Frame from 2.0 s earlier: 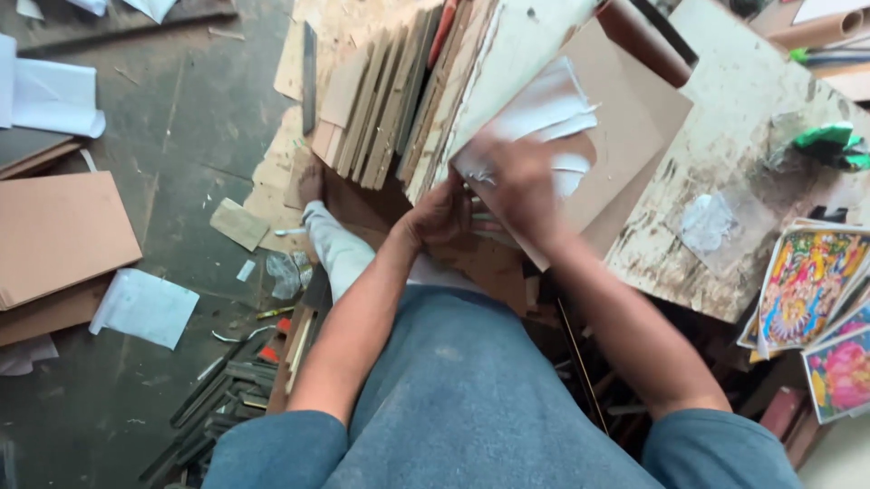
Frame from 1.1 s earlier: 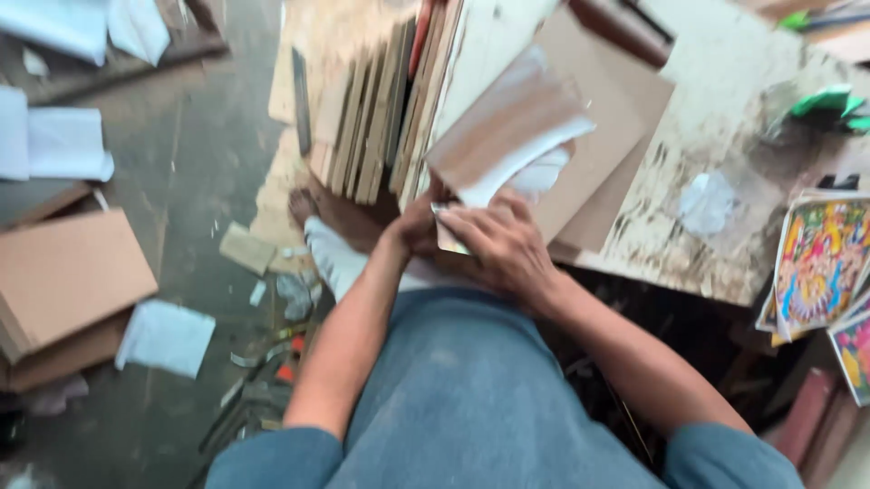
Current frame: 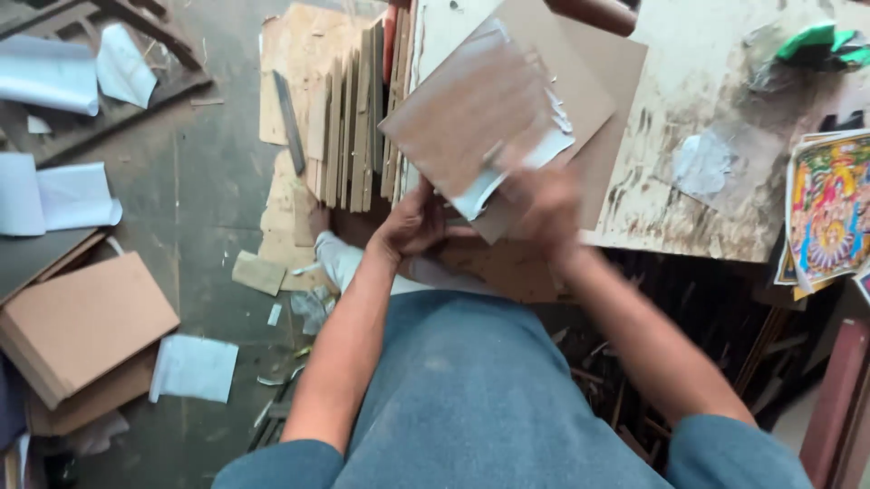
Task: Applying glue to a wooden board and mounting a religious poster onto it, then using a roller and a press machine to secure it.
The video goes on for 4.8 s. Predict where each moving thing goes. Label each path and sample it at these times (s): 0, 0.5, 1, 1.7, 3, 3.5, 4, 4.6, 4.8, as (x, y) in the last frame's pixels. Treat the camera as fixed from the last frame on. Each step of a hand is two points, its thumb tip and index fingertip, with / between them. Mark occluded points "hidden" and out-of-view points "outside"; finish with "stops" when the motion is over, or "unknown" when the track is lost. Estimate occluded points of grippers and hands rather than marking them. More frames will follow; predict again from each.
brown wooden board: (496, 111) (493, 94) (503, 104) (504, 114) (495, 116) (533, 155) (538, 124) (549, 127) (547, 117)
small dark glue scraper: (506, 170) (464, 241) (486, 229) (495, 200) (619, 75) (539, 250) (579, 101) (479, 151) (502, 138)
left hand: (419, 159)/(461, 152) (419, 160)/(458, 155) (426, 162)/(466, 155) (423, 167)/(457, 167) (412, 167)/(451, 159) (493, 184)/(514, 184) (423, 165)/(478, 150) (449, 179)/(495, 157) (446, 167)/(497, 146)
right hand: (513, 180)/(513, 168) (502, 222)/(483, 206) (527, 217)/(504, 205) (533, 183)/(516, 170) (641, 71)/(631, 65) (563, 244)/(544, 226) (576, 110)/(567, 105) (472, 152)/(474, 123) (494, 148)/(487, 140)

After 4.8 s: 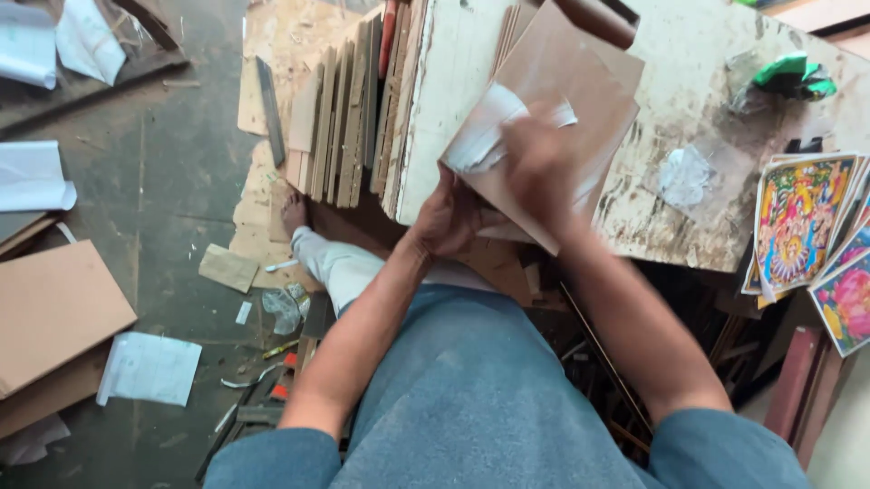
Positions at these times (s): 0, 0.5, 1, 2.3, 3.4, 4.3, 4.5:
brown wooden board: (544, 125) (538, 129) (539, 110) (530, 111) (553, 121) (541, 126) (544, 118)
small dark glue scraper: (503, 139) (548, 116) (492, 171) (503, 245) (559, 231) (583, 27) (475, 163)
left hand: (445, 166)/(494, 151) (447, 160)/(502, 153) (441, 162)/(487, 158) (459, 168)/(487, 158) (487, 164)/(515, 155) (450, 164)/(497, 155) (453, 167)/(495, 162)
right hand: (494, 149)/(489, 141) (551, 121)/(542, 105) (509, 185)/(512, 161) (528, 237)/(518, 222) (554, 245)/(559, 230) (578, 37)/(584, 30) (494, 147)/(490, 127)

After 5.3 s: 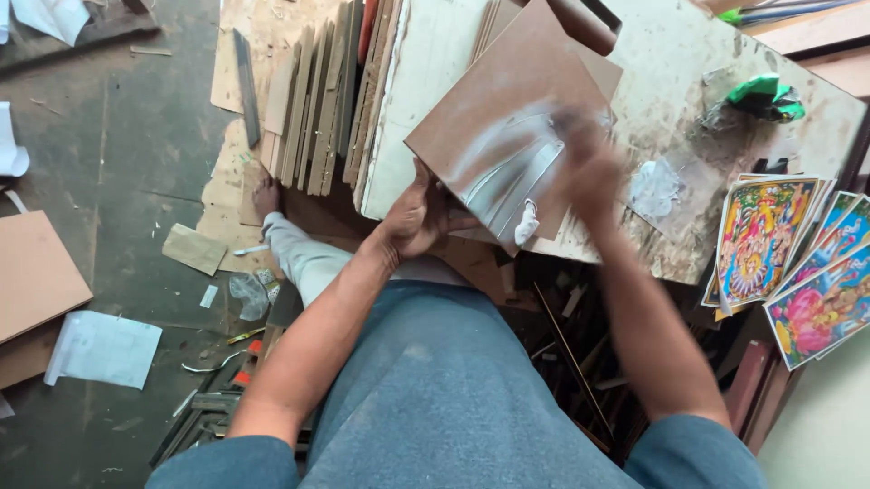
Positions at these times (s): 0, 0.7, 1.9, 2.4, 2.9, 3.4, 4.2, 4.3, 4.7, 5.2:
brown wooden board: (514, 125) (502, 125) (504, 121) (501, 121) (511, 121) (515, 128) (514, 128) (509, 125) (498, 120) (511, 95)
small dark glue scraper: (568, 126) (589, 109) (539, 186) (599, 113) (487, 226) (566, 219) (491, 271) (490, 268) (644, 213) (608, 189)
left hand: (418, 163)/(469, 162) (422, 161)/(471, 161) (435, 161)/(473, 154) (439, 166)/(469, 157) (443, 169)/(473, 163) (434, 167)/(468, 160) (447, 170)/(477, 167) (446, 173)/(475, 168) (435, 203)/(443, 196) (430, 201)/(426, 207)
right hand: (548, 145)/(560, 137) (590, 114)/(582, 103) (550, 212)/(544, 189) (624, 116)/(624, 102) (531, 228)/(510, 210) (586, 234)/(580, 211) (520, 268)/(507, 255) (537, 277)/(529, 267) (653, 239)/(668, 215) (603, 305)/(611, 299)

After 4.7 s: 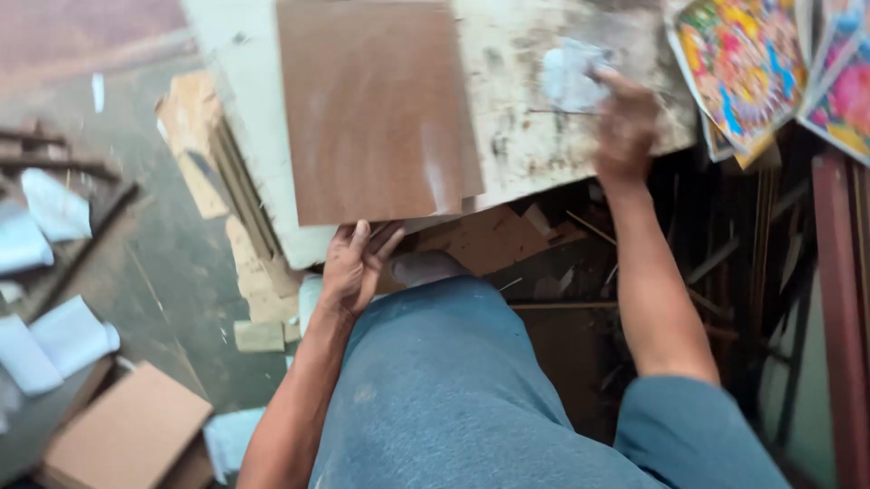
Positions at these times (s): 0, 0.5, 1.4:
brown wooden board: (370, 109) (363, 78) (363, 78)
small dark glue scraper: (598, 75) (550, 74) (550, 74)
left hand: (358, 224)/(370, 208) (366, 219)/(376, 221) (568, 158)/(565, 149)
right hand: (604, 106)/(600, 71) (606, 199)/(611, 188) (747, 127)/(769, 137)

